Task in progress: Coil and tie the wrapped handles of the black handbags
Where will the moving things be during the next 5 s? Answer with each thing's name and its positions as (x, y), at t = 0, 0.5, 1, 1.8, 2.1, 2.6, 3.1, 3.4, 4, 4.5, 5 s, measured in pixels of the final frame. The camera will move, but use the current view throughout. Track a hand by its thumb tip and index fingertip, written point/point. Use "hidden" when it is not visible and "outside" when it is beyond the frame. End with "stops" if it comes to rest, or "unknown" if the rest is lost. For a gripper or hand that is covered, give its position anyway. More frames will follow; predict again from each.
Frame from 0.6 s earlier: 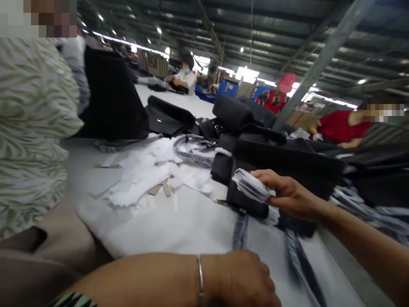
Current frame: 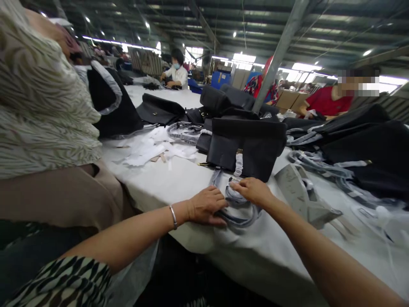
coiled plastic-wrapped strap: (235, 193) (234, 201) (247, 211) (249, 209) (248, 208) (242, 211) (235, 204) (234, 205) (234, 214) (233, 213) (232, 208)
left hand: (227, 225)/(224, 207) (236, 235)/(232, 223) (252, 230)/(251, 221) (253, 229)/(252, 213) (252, 221)/(251, 213) (242, 222)/(245, 218) (233, 216)/(238, 210) (232, 217)/(235, 212) (229, 226)/(238, 225) (228, 238)/(237, 215) (225, 225)/(233, 215)
right hand: (232, 184)/(240, 193) (247, 208)/(243, 209) (269, 209)/(266, 199) (263, 206)/(257, 195) (270, 208)/(264, 193) (263, 206)/(254, 204) (267, 220)/(263, 222) (264, 220)/(261, 223) (256, 236)/(245, 218) (255, 230)/(247, 224) (233, 233)/(233, 212)

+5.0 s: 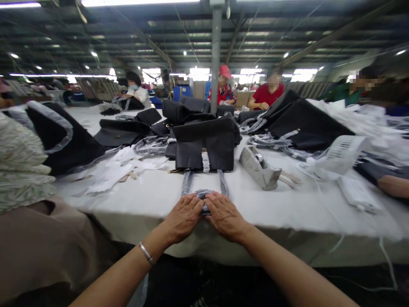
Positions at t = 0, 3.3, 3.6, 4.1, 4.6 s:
brown and white paper strip: hidden (144, 167) (194, 175) (235, 194) (235, 189)
right hand: (209, 218)/(205, 201) (155, 172)/(159, 176) (205, 179)/(199, 178) (249, 196)/(244, 193) (236, 190)/(238, 192)

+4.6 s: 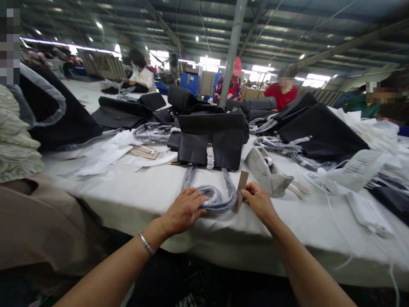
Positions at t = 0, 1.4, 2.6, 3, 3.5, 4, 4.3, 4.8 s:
brown and white paper strip: (241, 190) (215, 227) (208, 226) (209, 229) (206, 218) (207, 201) stops
left hand: (205, 209)/(209, 199) (202, 208)/(201, 196) (209, 213)/(210, 199) (208, 212)/(209, 201) (210, 209)/(208, 199) (207, 209)/(210, 194) (208, 207)/(208, 189) (206, 205)/(207, 190)
right hand: (242, 192)/(243, 194) (212, 206)/(211, 212) (214, 200)/(210, 200) (225, 229)/(217, 223) (214, 218)/(206, 215) (211, 201)/(209, 200) (215, 191)/(213, 186) (214, 191)/(210, 190)

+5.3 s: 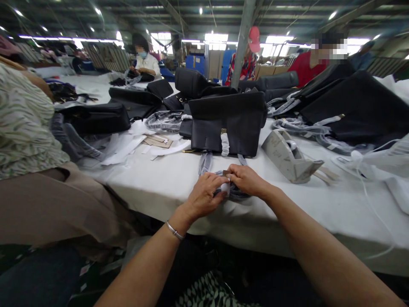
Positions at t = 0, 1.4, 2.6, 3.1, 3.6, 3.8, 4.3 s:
black handbag with wrapped handles: (226, 125) (225, 127) (226, 130) (230, 131) (233, 133) (229, 122) (230, 125)
brown and white paper strip: (225, 184) (223, 180) (224, 189) (223, 189) (223, 196) (220, 190) (223, 191)
left hand: (225, 193)/(229, 183) (224, 186)/(228, 186) (227, 197)/(225, 186) (223, 193)/(221, 187) (222, 199)/(226, 187) stops

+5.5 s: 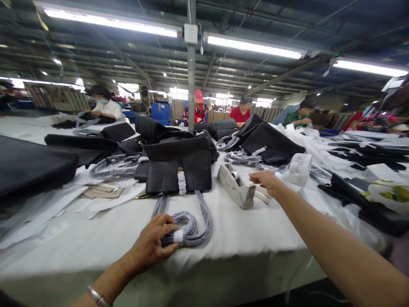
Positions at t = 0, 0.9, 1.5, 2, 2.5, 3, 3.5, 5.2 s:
black handbag with wrapped handles: (179, 167) (176, 170) (169, 171) (168, 172) (170, 169) (170, 168) (177, 165) (228, 80)
coiled plastic-wrapped strap: (183, 225) (181, 227) (178, 228) (179, 228) (179, 220) (169, 211) (171, 209) (206, 148)
brown and white paper strip: (178, 237) (178, 237) (176, 236) (177, 236) (173, 227) (161, 219) (161, 220) (201, 155)
piece of clear tape: (252, 183) (170, 251) (172, 246) (175, 245) (172, 235) (165, 224) hidden hidden
left hand: (173, 243)/(178, 231) (178, 249)/(178, 233) (177, 246)/(176, 235) (175, 246)/(173, 238) (170, 239)/(169, 231) (157, 227)/(164, 225) (158, 226)/(163, 226) (207, 157)/(204, 153)
right hand: (249, 175)/(251, 179) (179, 245)/(178, 254) (177, 242)/(174, 251) (176, 250)/(174, 254) (172, 239)/(174, 240) (163, 223)/(172, 230) (175, 219)/(181, 220) (247, 90)/(249, 91)

